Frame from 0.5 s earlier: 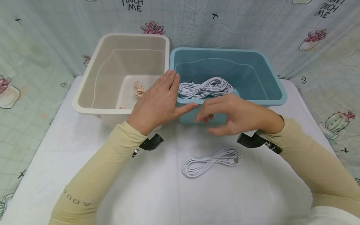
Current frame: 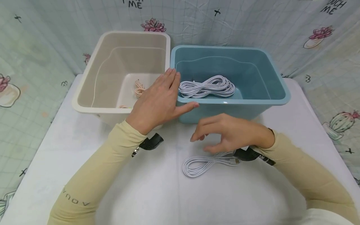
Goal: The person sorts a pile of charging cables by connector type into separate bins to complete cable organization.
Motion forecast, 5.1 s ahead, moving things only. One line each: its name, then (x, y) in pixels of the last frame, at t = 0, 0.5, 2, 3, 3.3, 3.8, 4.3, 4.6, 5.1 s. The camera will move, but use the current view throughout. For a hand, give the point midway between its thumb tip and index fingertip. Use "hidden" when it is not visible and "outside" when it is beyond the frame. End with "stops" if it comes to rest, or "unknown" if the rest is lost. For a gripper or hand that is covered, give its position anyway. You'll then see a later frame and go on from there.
coiled white charging cable: (212, 162) (212, 162) (210, 162) (213, 154) (214, 145) (219, 132) (226, 107) (228, 93) (228, 71)
right hand: (198, 147) (196, 156) (204, 163) (206, 154) (209, 146) (214, 131) (222, 108) (222, 94) (220, 71)

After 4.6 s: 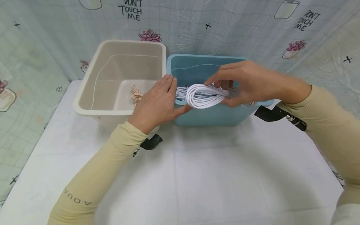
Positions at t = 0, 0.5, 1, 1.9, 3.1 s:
coiled white charging cable: (220, 94) (219, 76) (215, 70) (206, 76) (201, 89)
right hand: (215, 95) (213, 76) (208, 69) (199, 74) (204, 73)

